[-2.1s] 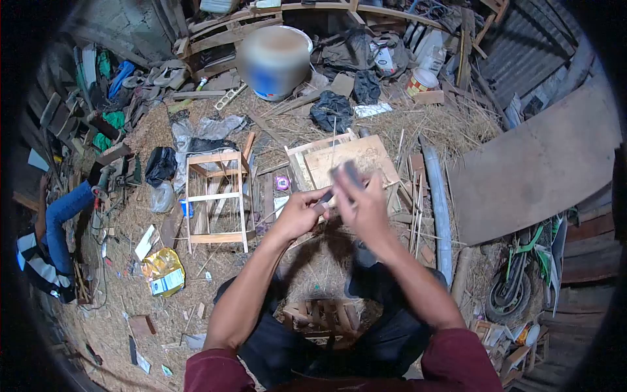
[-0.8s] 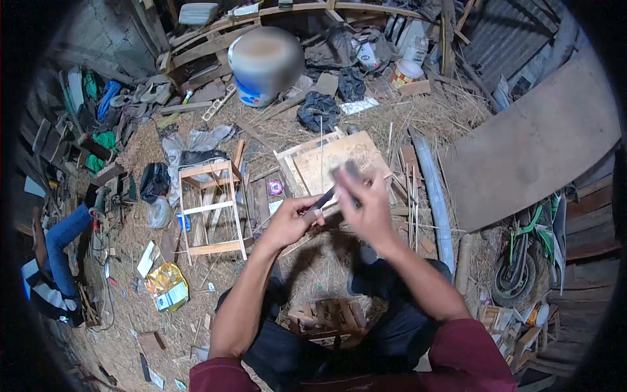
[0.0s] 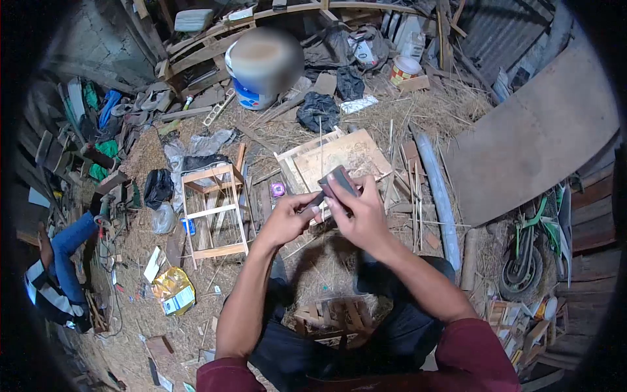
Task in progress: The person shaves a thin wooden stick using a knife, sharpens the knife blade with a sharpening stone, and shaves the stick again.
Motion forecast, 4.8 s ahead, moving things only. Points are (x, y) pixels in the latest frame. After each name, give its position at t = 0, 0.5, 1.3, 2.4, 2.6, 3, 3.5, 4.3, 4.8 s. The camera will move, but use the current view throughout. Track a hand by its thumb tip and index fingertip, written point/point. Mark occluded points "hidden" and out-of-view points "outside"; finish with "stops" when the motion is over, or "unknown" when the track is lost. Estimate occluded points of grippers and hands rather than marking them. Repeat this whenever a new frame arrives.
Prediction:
knife with black handle: (316, 201) (315, 191) (317, 190) (297, 198) (303, 199) stops
rectangular sharpening stone: (338, 184) (372, 157) (343, 157) (321, 184) (331, 170) (365, 165) (338, 181) (333, 180) (331, 184)
left hand: (319, 209)/(327, 197) (313, 207)/(319, 187) (318, 206)/(318, 183) (303, 205)/(308, 187) (304, 209)/(309, 191) (305, 213)/(312, 190) (309, 212)/(311, 189) (302, 212)/(312, 192) (301, 213)/(312, 196)
right hand: (335, 202)/(331, 179) (387, 150)/(369, 147) (338, 171)/(343, 143) (329, 200)/(308, 183) (340, 187)/(318, 168) (365, 163)/(365, 157) (338, 192)/(339, 164) (332, 186)/(335, 161) (331, 194)/(333, 170)

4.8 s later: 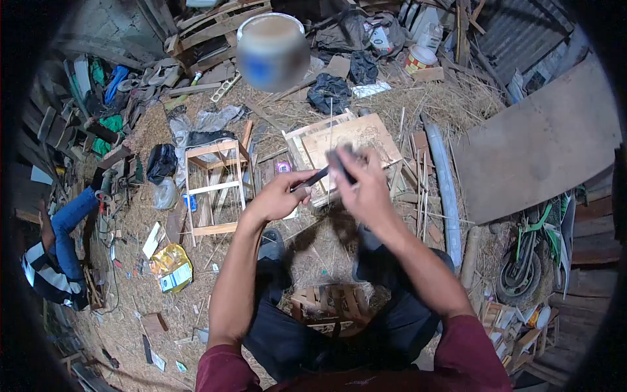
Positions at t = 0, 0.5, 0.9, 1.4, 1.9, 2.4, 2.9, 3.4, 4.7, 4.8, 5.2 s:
knife with black handle: (313, 179) (310, 182) (306, 175) (310, 180) (311, 186) (308, 189) (309, 185) (313, 187) (319, 181) (328, 180) (316, 183)
rectangular sharpening stone: (341, 165) (347, 159) (339, 167) (342, 180) (336, 187) (334, 186) (336, 185) (337, 185) (344, 180) (366, 155) (341, 182)
left hand: (307, 193)/(320, 176) (307, 195)/(320, 178) (305, 189)/(314, 171) (308, 189)/(320, 173) (307, 196)/(325, 182) (308, 197)/(321, 182) (308, 196)/(320, 179) (311, 195)/(325, 179) (319, 193)/(330, 178) (322, 195)/(333, 180) (315, 192)/(329, 176)
right hand: (340, 175)/(344, 150) (342, 166)/(348, 141) (338, 175)/(342, 148) (338, 188)/(343, 161) (332, 194)/(338, 168) (329, 196)/(334, 170) (333, 188)/(341, 162) (333, 197)/(339, 169) (339, 187)/(346, 160) (361, 160)/(371, 137) (335, 188)/(342, 162)

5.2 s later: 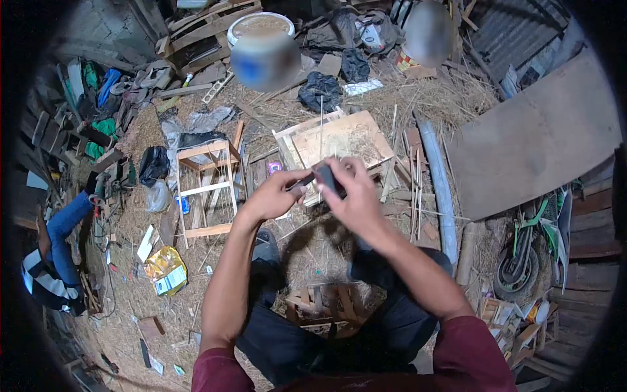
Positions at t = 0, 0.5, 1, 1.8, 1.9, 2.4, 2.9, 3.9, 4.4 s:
knife with black handle: (304, 181) (304, 183) (305, 182) (310, 178) (316, 175) (318, 175) (318, 175) (318, 170) (307, 157)
rectangular sharpening stone: (329, 179) (329, 180) (328, 176) (338, 167) (353, 152) (358, 148) (355, 153) (368, 145) (357, 138)
left hand: (303, 190)/(318, 174) (300, 193)/(314, 178) (305, 191)/(320, 176) (304, 189)/(317, 175) (305, 189)/(319, 174) (313, 186)/(325, 175) (312, 188)/(325, 175) (311, 188)/(322, 170) (299, 166)/(311, 160)
right hand: (323, 186)/(330, 160) (325, 187)/(330, 161) (324, 184)/(330, 158) (332, 176)/(338, 152) (349, 159)/(356, 137) (353, 154)/(359, 129) (351, 157)/(358, 135) (365, 144)/(373, 128) (372, 131)/(358, 123)

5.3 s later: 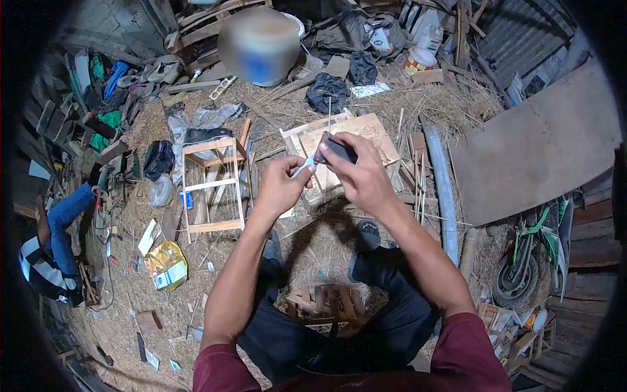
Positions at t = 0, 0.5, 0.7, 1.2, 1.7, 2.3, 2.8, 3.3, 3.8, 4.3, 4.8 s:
knife with black handle: (305, 167) (303, 173) (304, 175) (324, 178) (327, 177) (317, 182) (324, 180) stops
rectangular sharpening stone: (335, 150) (335, 161) (334, 165) (373, 162) (352, 174) (335, 171) (343, 164) (344, 163) (346, 170) (339, 163) (340, 172)
left hand: (314, 167)/(311, 172) (312, 174)/(309, 175) (315, 177)/(312, 178) (317, 183)/(317, 182) (322, 179)/(317, 188) stops
right hand: (343, 163)/(328, 143) (336, 176)/(327, 156) (334, 183)/(323, 166) (372, 153)/(372, 153) (352, 176)/(356, 161) (333, 179)/(333, 169) (343, 176)/(342, 168) (343, 170)/(341, 163) (343, 178)/(345, 166) (343, 173)/(339, 157) (339, 183)/(341, 170)

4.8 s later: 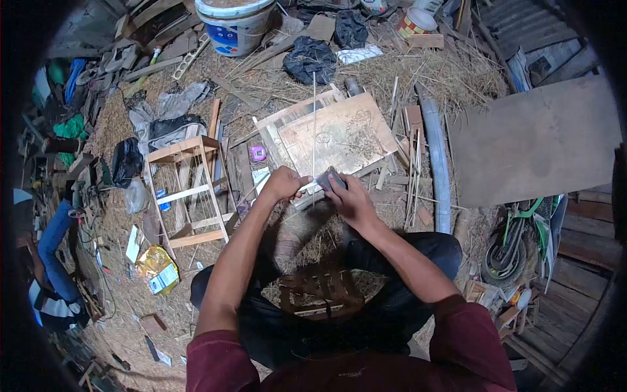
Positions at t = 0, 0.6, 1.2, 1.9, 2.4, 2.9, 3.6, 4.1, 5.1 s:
knife with black handle: (310, 185) (314, 185) (316, 181) (297, 170) (312, 210) (314, 223) (328, 205) (317, 175) (353, 164)
rectangular sharpening stone: (330, 179) (340, 173) (332, 166) (344, 147) hidden hidden hidden (356, 178) hidden
thin wooden stick: (315, 131) (315, 131) (315, 131) (315, 131) (315, 131) (315, 131) (315, 131) (315, 131) (302, 143)
left hand: (311, 180)/(298, 192) (311, 182)/(295, 199) (316, 179)/(297, 196) (295, 178)/(291, 184) (306, 223)/(312, 238) (309, 231)/(317, 248) (322, 217)/(333, 229) (316, 177)/(329, 172) (306, 191)/(312, 196)
right hand: (329, 192)/(331, 177) (342, 181)/(341, 164) (329, 179)/(330, 163) (351, 155)/(356, 143) (353, 177)/(327, 162) (345, 191)/(325, 176) (366, 182)/(349, 169) (332, 224)/(335, 215) (369, 175)/(369, 178)

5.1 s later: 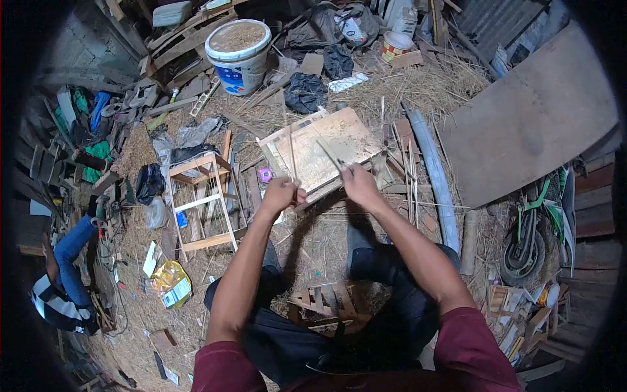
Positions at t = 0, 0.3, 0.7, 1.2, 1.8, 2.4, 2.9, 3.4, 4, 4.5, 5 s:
knife with black handle: (333, 159) (358, 147) (371, 232) (359, 252) (366, 254) (386, 241) (385, 235) (367, 254) (364, 258) (394, 229) (363, 245)
thin wooden stick: (291, 147) (243, 127) (381, 200) (397, 205) (401, 210) (414, 223) (401, 236) (404, 212) (395, 215) (394, 236) (397, 209)
left hand: (295, 183)/(300, 187) (253, 179)/(261, 178) (350, 272)/(358, 276) (360, 264)/(358, 265) (371, 267)/(369, 267) (378, 275)/(376, 274) (363, 296)/(362, 295) (367, 269)/(367, 269) (362, 276)/(363, 276) (352, 294)/(352, 297) (368, 260)/(365, 262)
right hand: (347, 165)/(351, 170) (358, 158)/(354, 159) (394, 258)/(389, 259) (380, 261)/(393, 263) (385, 265)/(403, 264) (401, 255)/(415, 261) (400, 252)/(415, 259) (386, 266)/(405, 265) (379, 269)/(405, 262) (413, 241)/(424, 249) (393, 248)/(398, 254)

